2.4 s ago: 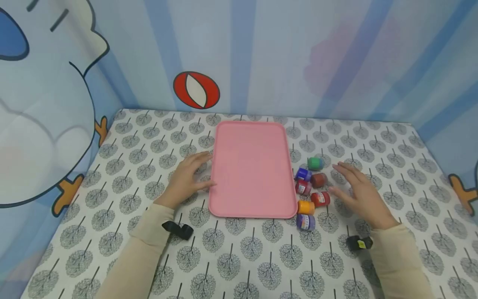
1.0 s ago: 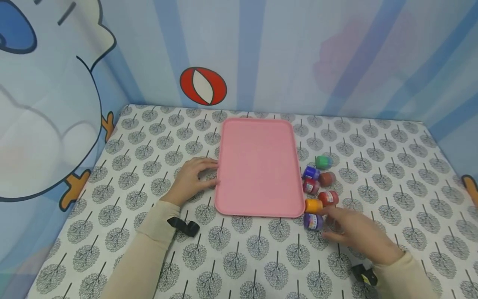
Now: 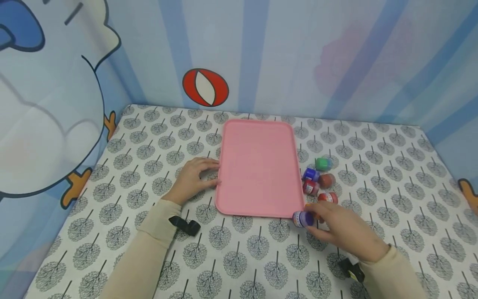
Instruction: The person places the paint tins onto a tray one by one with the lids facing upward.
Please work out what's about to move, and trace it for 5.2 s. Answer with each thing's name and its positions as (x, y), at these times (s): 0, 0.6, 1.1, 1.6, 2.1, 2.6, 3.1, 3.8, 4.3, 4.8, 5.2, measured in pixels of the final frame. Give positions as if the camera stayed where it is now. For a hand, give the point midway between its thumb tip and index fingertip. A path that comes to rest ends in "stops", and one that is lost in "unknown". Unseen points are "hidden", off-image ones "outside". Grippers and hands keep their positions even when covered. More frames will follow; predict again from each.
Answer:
purple paint tin: (303, 219) (287, 207) (278, 204) (274, 204) stops
right hand: (299, 213) (283, 202) (273, 200) (269, 199) (270, 197) (289, 194) (298, 199) (310, 205) (310, 209) stops

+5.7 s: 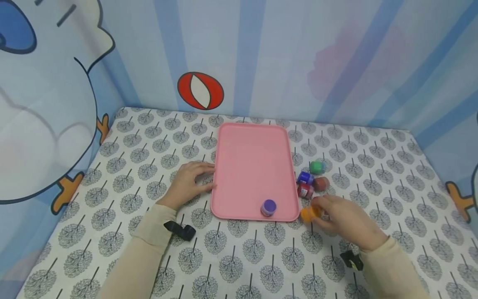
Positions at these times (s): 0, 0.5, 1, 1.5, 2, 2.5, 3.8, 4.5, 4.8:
yellow-orange paint tin: (310, 213) (305, 204) (297, 200) (288, 197) (280, 195) (275, 194) (269, 193) stops
right hand: (305, 209) (299, 201) (292, 196) (284, 192) (278, 190) (274, 189) (266, 189) (273, 185) (284, 181)

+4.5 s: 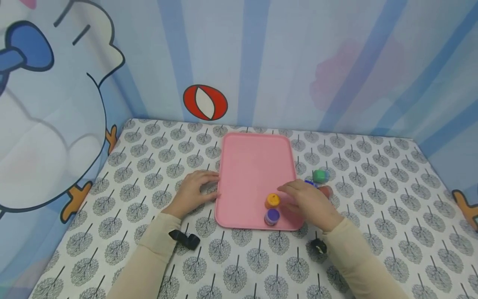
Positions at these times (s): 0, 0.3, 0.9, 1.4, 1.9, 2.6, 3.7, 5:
right hand: (277, 193) (288, 188) (305, 190) (304, 196) (305, 197) (304, 196) (304, 193) (294, 190)

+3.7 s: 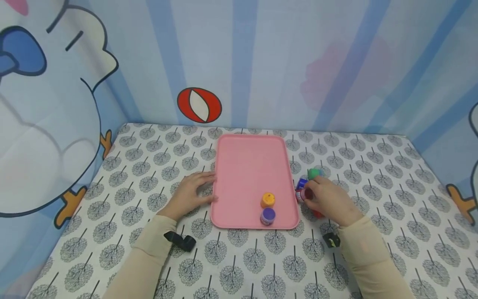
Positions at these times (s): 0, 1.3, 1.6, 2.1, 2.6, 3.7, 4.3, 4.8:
dark crimson paint tin: (304, 195) (295, 192) (292, 192) (285, 190) (279, 188) (268, 186) stops
right hand: (299, 192) (289, 189) (286, 188) (280, 186) (275, 186) (265, 184) stops

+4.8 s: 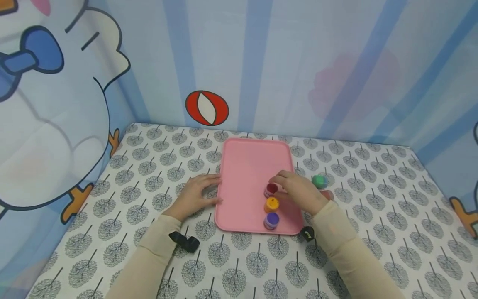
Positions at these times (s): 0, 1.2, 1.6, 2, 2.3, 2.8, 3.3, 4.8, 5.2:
right hand: (269, 186) (287, 185) (294, 186) (304, 191) (308, 195) (315, 202) (318, 211) (317, 212) (313, 207)

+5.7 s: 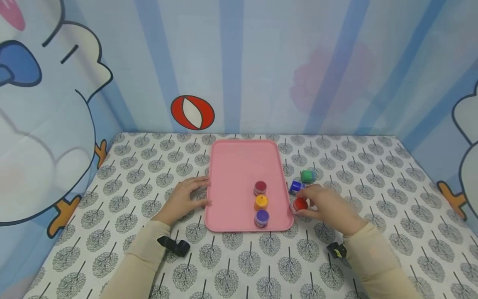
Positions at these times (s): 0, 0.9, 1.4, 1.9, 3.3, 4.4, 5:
bright red paint tin: (299, 206) (286, 213) (283, 217) stops
right hand: (291, 202) (279, 208) (276, 213) (276, 212) (291, 190) (295, 185) (295, 186)

